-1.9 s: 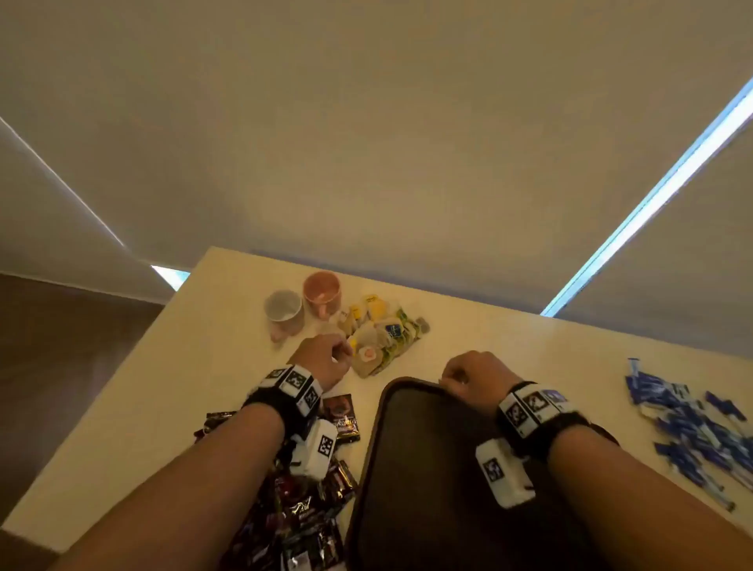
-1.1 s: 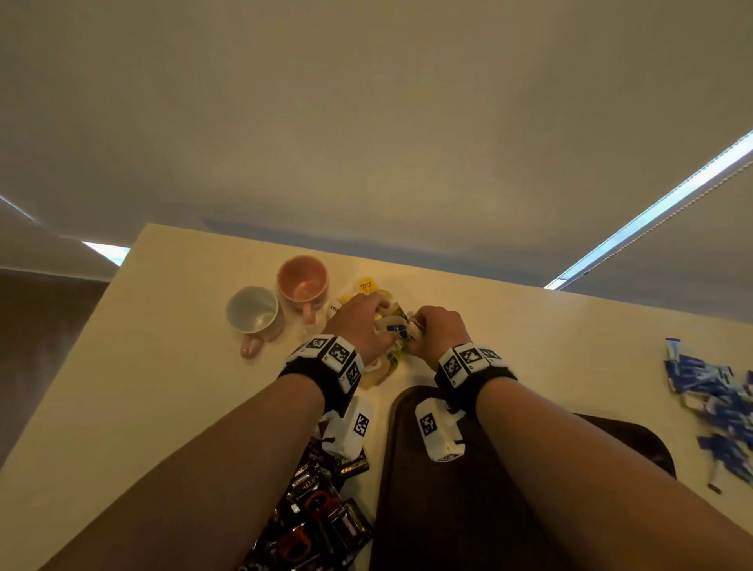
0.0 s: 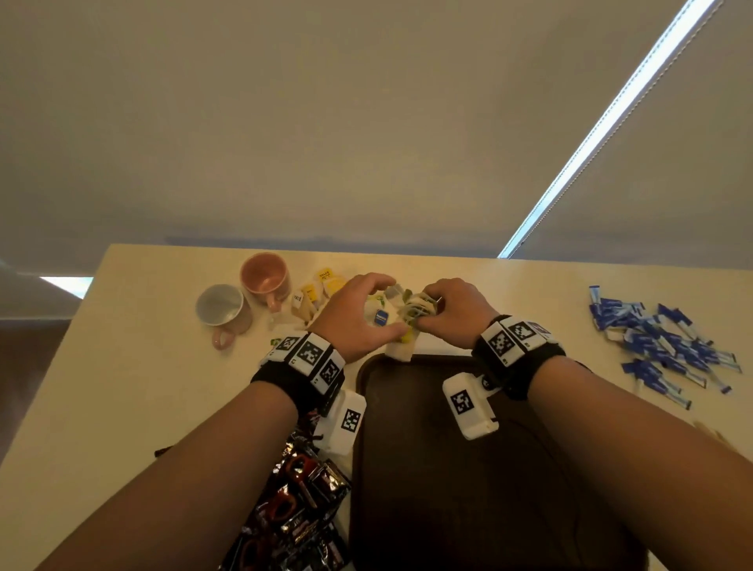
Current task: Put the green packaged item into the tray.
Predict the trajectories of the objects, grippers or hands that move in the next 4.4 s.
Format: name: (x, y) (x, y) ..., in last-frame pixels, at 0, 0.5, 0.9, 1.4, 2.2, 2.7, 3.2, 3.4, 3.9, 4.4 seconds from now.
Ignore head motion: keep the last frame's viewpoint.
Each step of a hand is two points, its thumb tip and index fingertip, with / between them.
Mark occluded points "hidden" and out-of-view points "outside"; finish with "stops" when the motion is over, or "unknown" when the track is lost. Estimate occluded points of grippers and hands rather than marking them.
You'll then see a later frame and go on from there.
bunch of green-tagged tea bags: (409, 316) (437, 370) (437, 372) (429, 370) (416, 367) (393, 363) (363, 365) (358, 368) stops
green-tagged tea bag: hidden hidden hidden hidden hidden (449, 355) (423, 350) (396, 365) (388, 363) (391, 361)
left hand: (406, 327)/(395, 282) (459, 399)/(439, 358) (457, 400)/(440, 355) (448, 386)/(435, 352) (439, 369)/(431, 349) (415, 361)/(410, 347) (383, 361)/(376, 349) (376, 365)/(371, 353) stops
right hand: (411, 318)/(415, 312) (442, 375)/(441, 365) (440, 377)/(443, 367) (438, 364)/(438, 360) (438, 344)/(432, 347) (430, 333)/(425, 335) (418, 331)/(415, 332) (392, 353)/(390, 355) (384, 352)/(383, 345) (399, 348)/(397, 347)

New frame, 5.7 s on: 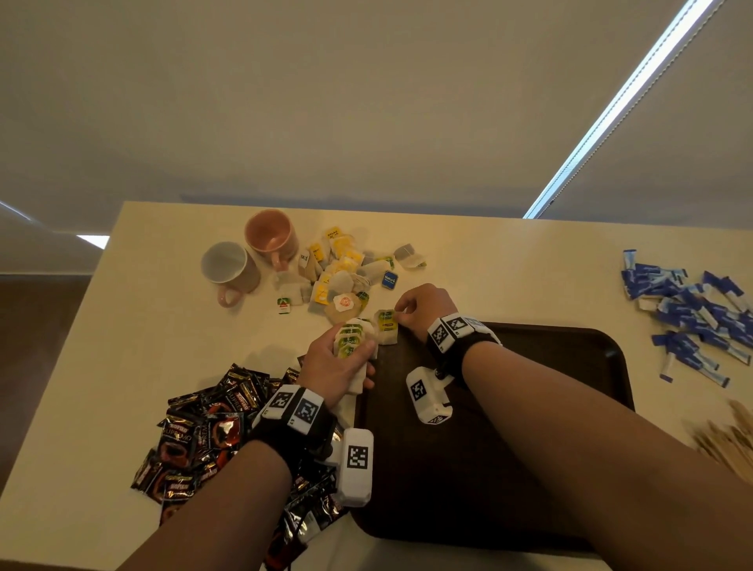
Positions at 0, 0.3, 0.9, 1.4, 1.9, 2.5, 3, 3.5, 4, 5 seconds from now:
green-tagged tea bag: hidden hidden (377, 322) (398, 344) (387, 333) (386, 332) (380, 333) (380, 333) (380, 333) hidden
green-tagged tea bag: hidden hidden hidden hidden hidden hidden hidden (371, 332) (397, 346) hidden
left hand: (372, 341)/(369, 332) (375, 337)/(370, 328) (372, 333)/(370, 329) (356, 333)/(357, 332) (360, 337)/(362, 338) (362, 337)/(364, 337) (362, 338)/(364, 336) (373, 343)/(371, 339) (362, 344)/(363, 338) (384, 352)/(380, 347)
right hand: (395, 312)/(396, 312) (391, 302)/(394, 301) (385, 317)/(382, 313) (402, 328)/(400, 328) (396, 318)/(397, 320) (394, 324)/(397, 333) (396, 314)/(402, 326) (379, 324)/(377, 318) (400, 332)/(400, 330) (372, 334)/(370, 331)

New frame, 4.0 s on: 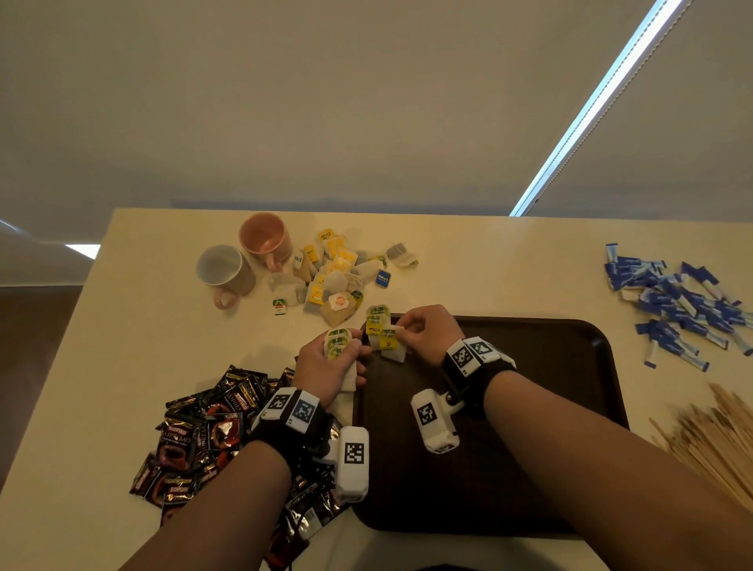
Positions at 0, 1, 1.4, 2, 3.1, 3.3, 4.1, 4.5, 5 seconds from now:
bunch of green-tagged tea bags: (339, 347) (356, 347) (355, 357) (346, 344) (348, 345) (351, 346) (341, 384) hidden hidden
green-tagged tea bag: (392, 343) hidden hidden (376, 341) hidden hidden hidden hidden hidden
green-tagged tea bag: hidden hidden (366, 333) (390, 336) (376, 350) stops
left hand: (358, 340)/(359, 335) (380, 347)/(376, 343) (377, 347)/(376, 340) (353, 345)/(358, 344) (357, 346)/(362, 345) (360, 346)/(364, 345) (344, 371)/(357, 361) (343, 379)/(351, 359) (347, 377)/(353, 366)
right hand: (394, 328)/(394, 327) (368, 331)/(366, 327) (372, 327)/(375, 324) (396, 327)/(396, 326) (383, 347)/(388, 350) (383, 324)/(384, 325) (379, 371)/(379, 371) (378, 361)/(387, 360) (382, 360)/(387, 359)

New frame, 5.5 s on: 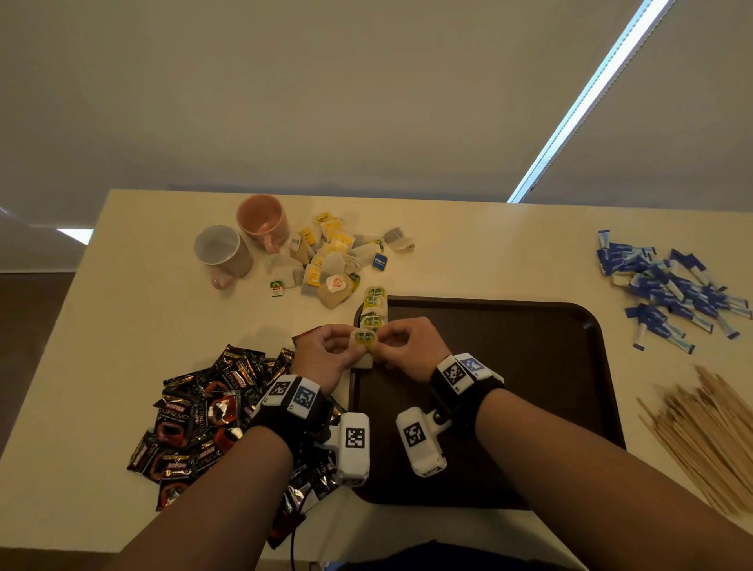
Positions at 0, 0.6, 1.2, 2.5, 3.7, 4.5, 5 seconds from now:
green-tagged tea bag: (364, 344) (376, 355) stops
green-tagged tea bag: hidden hidden hidden (370, 294) (354, 303) hidden hidden
green-tagged tea bag: hidden hidden hidden hidden hidden (395, 276) (389, 292)
blue-tagged tea bag: (378, 259) (378, 259) (378, 259) hidden hidden (390, 288) (380, 306)
left hand: (363, 349)/(357, 333) (356, 351)/(357, 343) (357, 349)/(357, 341) (379, 305)/(380, 294) (354, 310)/(355, 313) (361, 304)/(374, 300) (396, 326)/(390, 317)
right hand: (368, 344)/(369, 342) (384, 348)/(388, 354) (388, 335)/(391, 343) (373, 297)/(364, 281) (385, 256)/(387, 252) (391, 295)/(393, 261) (387, 314)/(396, 283)

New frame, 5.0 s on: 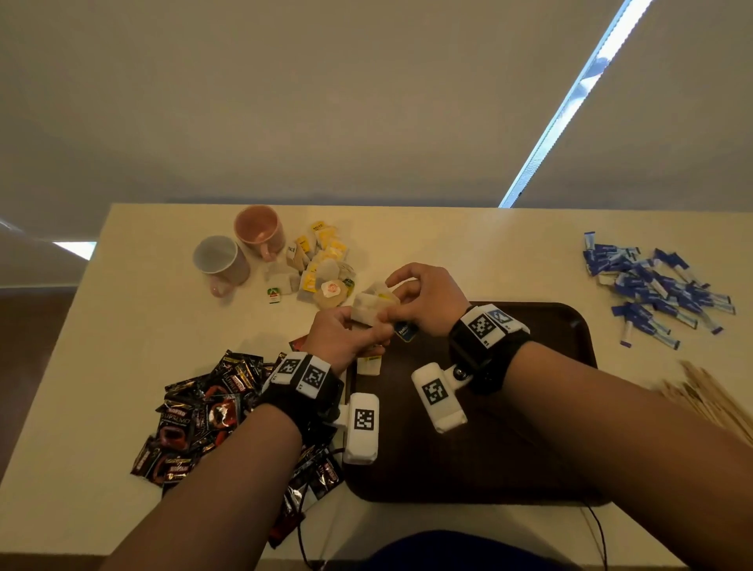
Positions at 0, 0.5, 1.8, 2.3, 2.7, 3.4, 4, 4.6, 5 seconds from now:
green-tagged tea bag: (380, 295) (383, 293) (370, 368) stops
blue-tagged tea bag: (372, 310) (366, 310) (334, 322) (333, 322) (333, 321) (342, 319) (358, 323) stops
left hand: (388, 329)/(382, 320) (388, 318)/(383, 313) (356, 333)/(351, 329) (354, 331)/(349, 328) (354, 330)/(350, 327) (362, 328)/(356, 322) (354, 322)/(359, 317) (358, 324)/(362, 325) (353, 323)/(357, 324)
right hand: (379, 317)/(387, 287) (384, 302)/(384, 296) (378, 366)/(374, 355) (369, 358)/(381, 342) (366, 384)/(380, 379) (370, 316)/(371, 317) (383, 328)/(380, 327) (379, 335)/(372, 323) (379, 325)/(373, 321)

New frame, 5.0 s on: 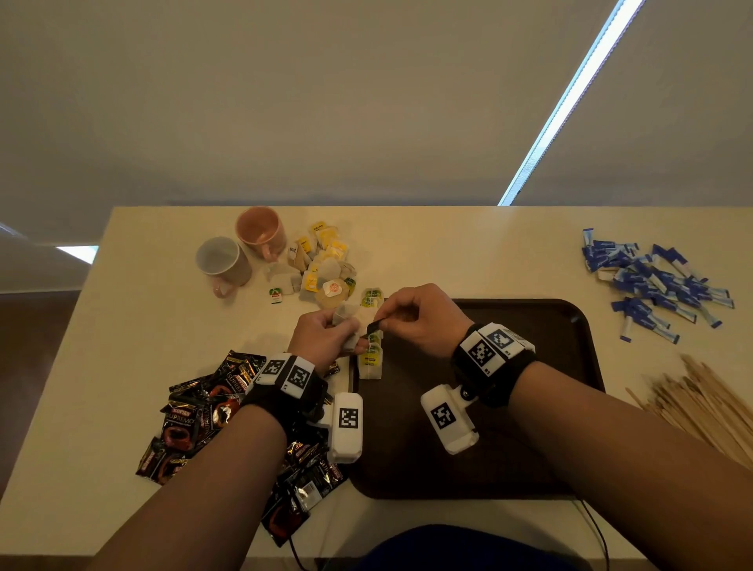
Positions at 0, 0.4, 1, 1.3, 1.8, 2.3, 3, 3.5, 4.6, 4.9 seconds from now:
green-tagged tea bag: hidden hidden hidden (353, 340) (363, 335) (366, 335) (368, 349) (374, 385) (373, 371) (373, 371)
blue-tagged tea bag: (360, 323) (367, 321) (376, 308) (406, 311) (395, 305) stops
left hand: (355, 321)/(359, 322) (363, 324)/(369, 322) (373, 326)/(369, 318) (349, 332)/(363, 324) (361, 343)/(359, 321) (370, 348)/(362, 330) (362, 349)/(364, 339) (347, 345)/(352, 339) (331, 291)/(350, 257) (333, 294)/(349, 254)
right hand: (381, 322)/(375, 319) (376, 319)/(378, 317) (388, 304)/(389, 302) (411, 299)/(410, 299) (400, 288)/(399, 285) (376, 342)/(377, 342) (371, 354)/(380, 351) (383, 378)/(382, 376) (400, 331)/(396, 334) (404, 327)/(402, 332)

